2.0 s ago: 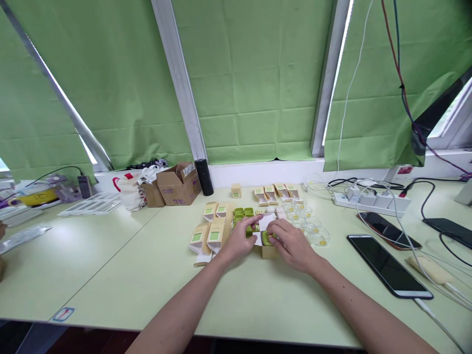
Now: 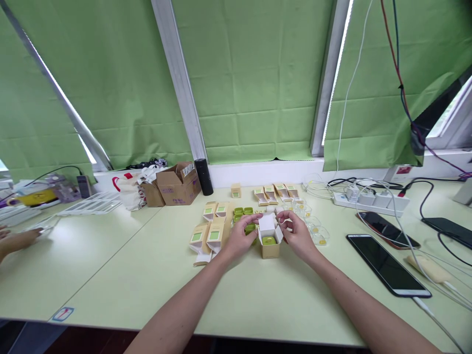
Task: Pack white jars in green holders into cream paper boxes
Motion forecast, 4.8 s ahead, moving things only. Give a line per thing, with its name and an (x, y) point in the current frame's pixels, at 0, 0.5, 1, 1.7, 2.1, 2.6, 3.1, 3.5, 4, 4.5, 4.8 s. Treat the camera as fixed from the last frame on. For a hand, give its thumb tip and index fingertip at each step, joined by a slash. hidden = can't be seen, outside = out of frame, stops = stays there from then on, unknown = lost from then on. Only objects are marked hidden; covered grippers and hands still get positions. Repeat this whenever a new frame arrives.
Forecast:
left hand: (257, 232)/(263, 216) (263, 234)/(263, 219) (262, 234)/(262, 220) (264, 235)/(257, 219) (262, 234)/(263, 226) (263, 235)/(264, 233) (260, 229)/(263, 231) (266, 232)/(266, 233) (264, 238)/(267, 234) (265, 240)/(268, 234) (262, 234)/(264, 233)
right hand: (281, 230)/(277, 220) (277, 229)/(276, 220) (275, 231)/(275, 221) (272, 234)/(274, 220) (273, 233)/(273, 220) (278, 231)/(275, 229) (278, 238)/(278, 238) (279, 241)/(278, 242) (278, 244)/(282, 247) (279, 246)/(281, 247) (283, 245)/(272, 229)

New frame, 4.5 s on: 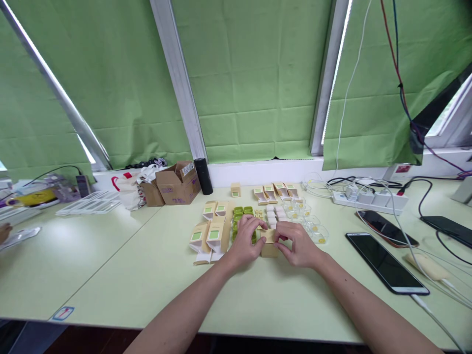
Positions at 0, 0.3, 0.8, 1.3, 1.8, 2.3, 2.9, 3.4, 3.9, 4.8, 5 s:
cream paper box: (269, 244) (271, 243) (270, 242) (271, 242) (273, 241) (275, 240) (243, 186) (239, 195) stops
left hand: (264, 239)/(267, 233) (262, 232)/(264, 231) (257, 231)/(262, 228) (259, 232)/(263, 232) (271, 242)/(273, 229) (270, 247)/(279, 230) (240, 190)/(244, 177) (235, 199)/(241, 188) (234, 200)/(239, 189) (239, 203)/(237, 198) (233, 201)/(236, 199)
right hand: (279, 245)/(280, 246) (283, 244)/(271, 228) (283, 244)/(270, 229) (284, 233)/(272, 222) (288, 229)/(277, 220) (288, 226)/(280, 216) (283, 228)/(276, 218) (280, 228)/(274, 219) stops

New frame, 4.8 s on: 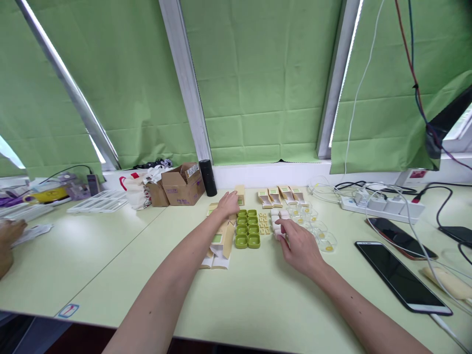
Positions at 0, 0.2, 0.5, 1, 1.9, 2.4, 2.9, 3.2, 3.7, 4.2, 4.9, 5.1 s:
green plastic holder: (254, 242) (254, 242) (254, 242) (254, 242) (258, 245) (264, 238) (269, 233) (271, 231) (274, 226) stops
left hand: (243, 205)/(241, 200) (237, 204)/(241, 201) (244, 203)/(248, 201) (250, 235)/(255, 237) (251, 250)/(253, 257) (257, 243)/(261, 249) (258, 241)/(263, 239) (245, 228)/(257, 225) (259, 229)/(268, 218) (263, 230)/(268, 218) (267, 229)/(266, 220) (267, 229)/(267, 222)
right hand: (283, 236)/(276, 226) (283, 236)/(277, 226) (282, 238)/(275, 231) (281, 243)/(275, 246) (276, 245)/(274, 242) (270, 249)/(269, 231) (276, 242)/(271, 227) (278, 239)/(274, 224) (281, 234)/(279, 220) (278, 233)/(278, 218) stops

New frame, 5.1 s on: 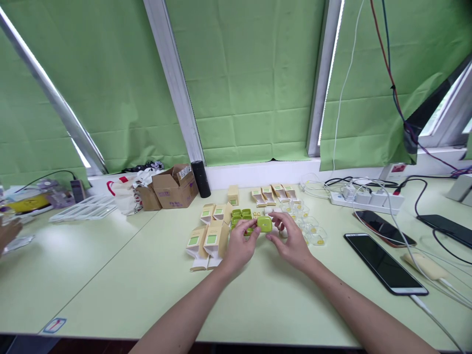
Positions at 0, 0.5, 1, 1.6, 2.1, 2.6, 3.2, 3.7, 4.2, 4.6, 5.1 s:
green plastic holder: (264, 224) (267, 225) (267, 226) (261, 230) (254, 222) (256, 223) (255, 222) (259, 226) (260, 226) stops
small pale yellow plastic piece: hidden hidden hidden hidden hidden hidden (265, 235) (275, 225) (277, 221) (274, 222) (271, 226)
left hand: (260, 227)/(260, 220) (258, 227)/(263, 226) (259, 231)/(258, 221) (260, 236)/(267, 221) (252, 230)/(252, 215) (254, 230)/(253, 215) (256, 230)/(251, 216) (258, 234)/(256, 219) (259, 234)/(257, 219) stops
right hand: (269, 233)/(268, 217) (270, 230)/(268, 216) (272, 226)/(271, 213) (272, 225)/(268, 217) (268, 243)/(260, 238) (263, 242)/(260, 241) (270, 234)/(265, 236) (274, 220)/(273, 221) (280, 215)/(280, 223) (273, 223)/(274, 221) (272, 228)/(269, 225)

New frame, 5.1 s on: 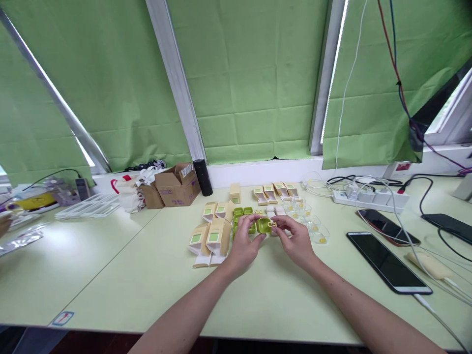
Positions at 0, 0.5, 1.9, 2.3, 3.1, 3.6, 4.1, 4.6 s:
small pale yellow plastic piece: (273, 224) (268, 228) hidden hidden hidden (261, 227) stops
left hand: (263, 234)/(262, 218) (264, 238)/(267, 221) (265, 239)/(269, 223) (263, 234)/(264, 218) (261, 228)/(263, 228) stops

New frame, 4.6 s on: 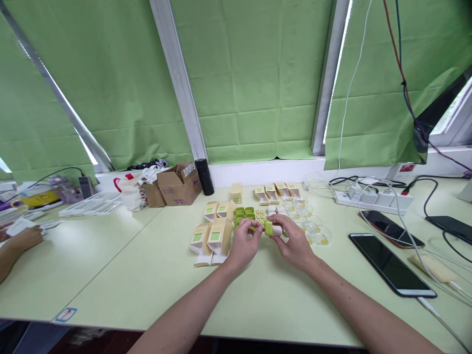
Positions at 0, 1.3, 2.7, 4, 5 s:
left hand: (262, 226)/(262, 229) (258, 222)/(257, 226) (264, 233)/(265, 220) stops
right hand: (275, 233)/(269, 220) (276, 231)/(271, 216) (276, 232)/(264, 225) (275, 232)/(264, 226) (276, 222)/(276, 230)

